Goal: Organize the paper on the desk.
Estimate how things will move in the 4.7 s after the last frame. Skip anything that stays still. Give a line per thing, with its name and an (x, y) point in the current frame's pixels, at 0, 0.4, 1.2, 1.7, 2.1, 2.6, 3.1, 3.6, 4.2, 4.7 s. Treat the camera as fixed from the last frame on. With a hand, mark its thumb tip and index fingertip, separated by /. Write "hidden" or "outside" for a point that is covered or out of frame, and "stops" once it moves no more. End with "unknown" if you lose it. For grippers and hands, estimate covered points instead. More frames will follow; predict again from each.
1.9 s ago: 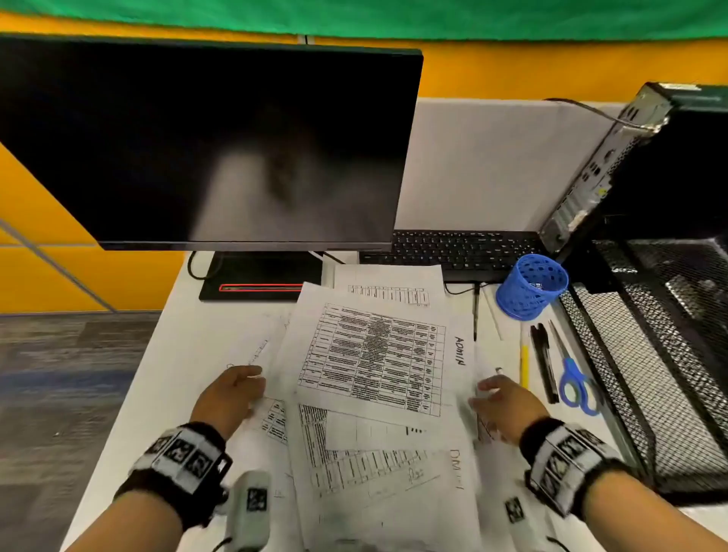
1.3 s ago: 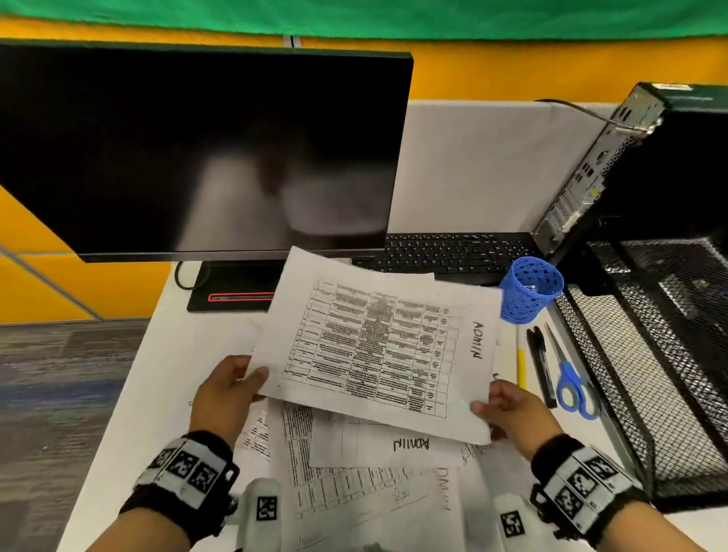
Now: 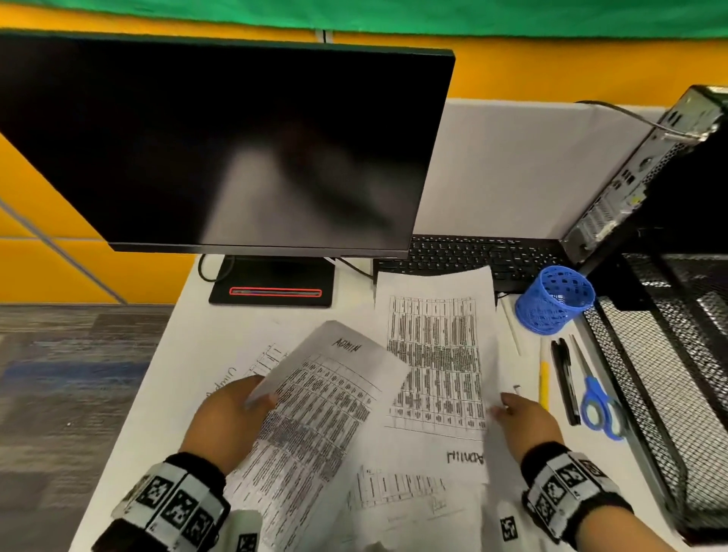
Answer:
stack of printed sheets headed ADMIN: (313, 432) (357, 404) (355, 471) (346, 421) (375, 381) (387, 311) (412, 246) (393, 291) (416, 302) (394, 315)
left hand: (274, 391)/(276, 394) (297, 369)/(296, 353) (298, 484)/(302, 454) (275, 380)/(278, 354) (303, 335)/(297, 317) (300, 278)/(302, 252) (312, 260)/(318, 242) (315, 285)/(321, 270) (346, 296)/(341, 274) (334, 319)/(314, 289)
right hand: (494, 407)/(498, 397) (482, 426)/(499, 438) (416, 414)/(432, 401) (448, 407)/(444, 384) (450, 370)/(436, 365) (474, 302)/(467, 287) (498, 267)/(512, 265) (472, 310)/(471, 288) (424, 328)/(441, 297) (417, 346)/(440, 332)

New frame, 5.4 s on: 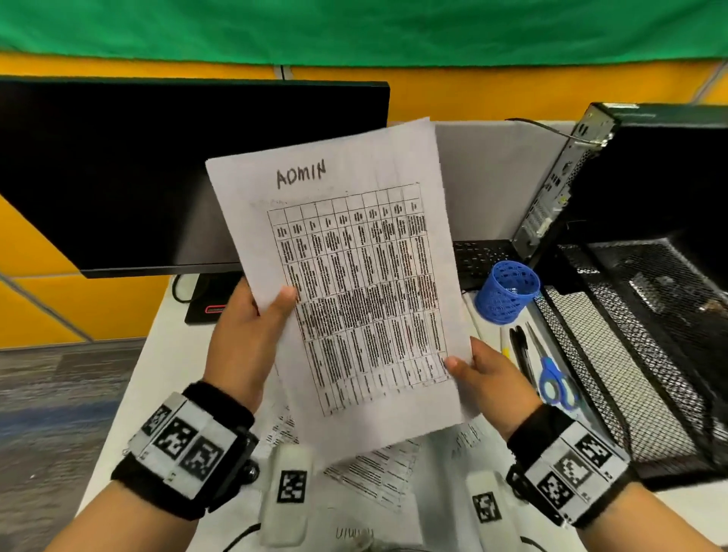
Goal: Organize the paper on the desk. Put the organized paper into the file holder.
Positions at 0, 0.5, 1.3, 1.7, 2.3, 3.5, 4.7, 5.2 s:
stack of printed sheets headed ADMIN: (347, 290) hidden hidden hidden (613, 278) stops
stack of printed sheets marked Admin: (370, 472) (370, 472) (370, 472) (370, 472) (370, 472) (323, 448) (319, 480) (343, 477)

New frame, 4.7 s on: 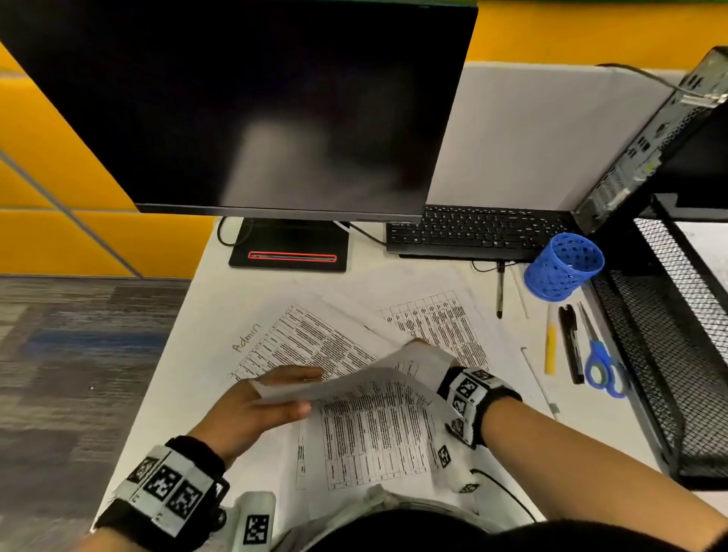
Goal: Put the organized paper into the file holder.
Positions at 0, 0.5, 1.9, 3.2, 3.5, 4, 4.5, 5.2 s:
stack of printed sheets marked Admin: (364, 427) (380, 428) (356, 392) (397, 272) (403, 292) (380, 274) hidden hidden
left hand: (311, 413)/(320, 377) (306, 430)/(315, 404) (284, 375)/(291, 351) (332, 260)/(324, 232) (341, 284)/(338, 260) (317, 268)/(305, 235) unknown
right hand: (414, 376)/(409, 363) (465, 344)/(461, 345) (464, 341)/(461, 339) (462, 305)/(459, 269) (455, 318)/(461, 284) (464, 320)/(465, 297) unknown

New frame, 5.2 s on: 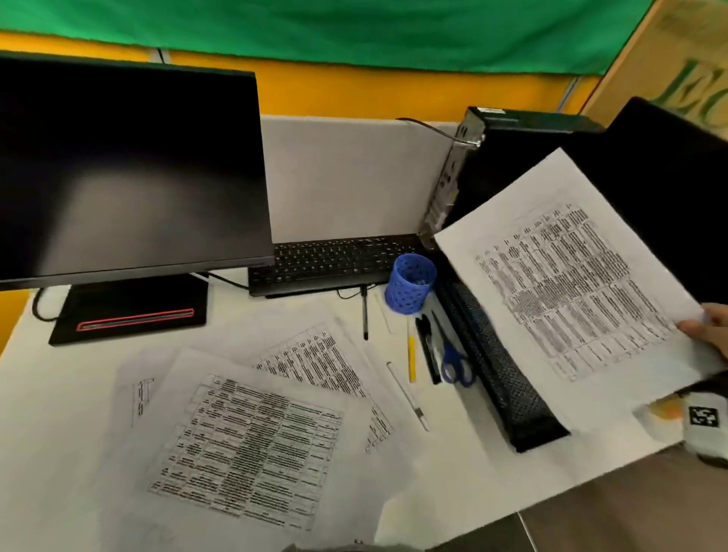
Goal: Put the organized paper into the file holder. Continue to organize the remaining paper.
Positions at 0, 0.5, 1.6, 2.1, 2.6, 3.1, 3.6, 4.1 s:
stack of sheets with printed tables: (250, 453) (250, 453) (250, 453) (247, 460) (220, 428) (243, 475) (267, 447) (259, 434)

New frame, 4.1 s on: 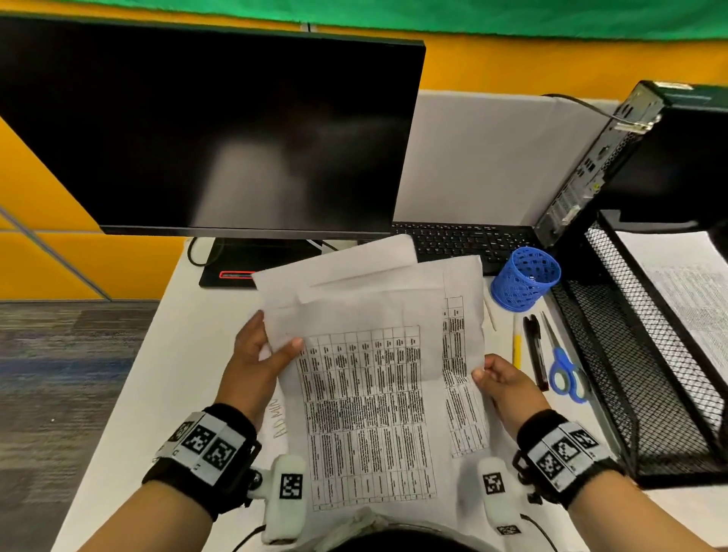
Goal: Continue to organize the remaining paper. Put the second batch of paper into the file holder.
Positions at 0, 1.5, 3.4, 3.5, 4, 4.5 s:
stack of sheets with printed tables: (370, 398) (394, 300) hidden hidden hidden hidden
left hand: (300, 337)/(294, 309) (329, 282)/(317, 257) unknown
right hand: (466, 370)/(467, 371) (442, 331)/(443, 301) unknown

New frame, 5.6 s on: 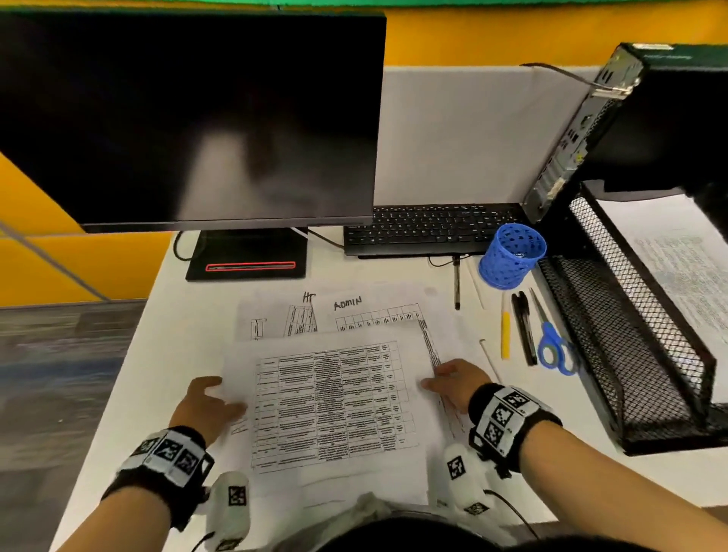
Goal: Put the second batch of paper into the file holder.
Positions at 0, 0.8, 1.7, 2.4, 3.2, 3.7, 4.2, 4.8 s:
stack of table sheets with faint ADMIN label: (332, 404) (341, 443) (327, 351) (335, 427) (279, 378) (284, 392) (316, 344) (370, 258)
left hand: (247, 408)/(219, 387) (264, 412)/(292, 413) (260, 320)/(254, 315) (302, 423)/(303, 413) (204, 370)/(159, 322) (198, 378)/(205, 375) (223, 314)/(225, 319) (269, 252)/(247, 222)
right hand: (418, 381)/(434, 376) (450, 354)/(425, 340) (390, 381)/(382, 366) (449, 350)/(447, 350) (398, 366)/(400, 372) (378, 364)/(380, 364) (426, 345)/(414, 327) (448, 268)/(436, 261)

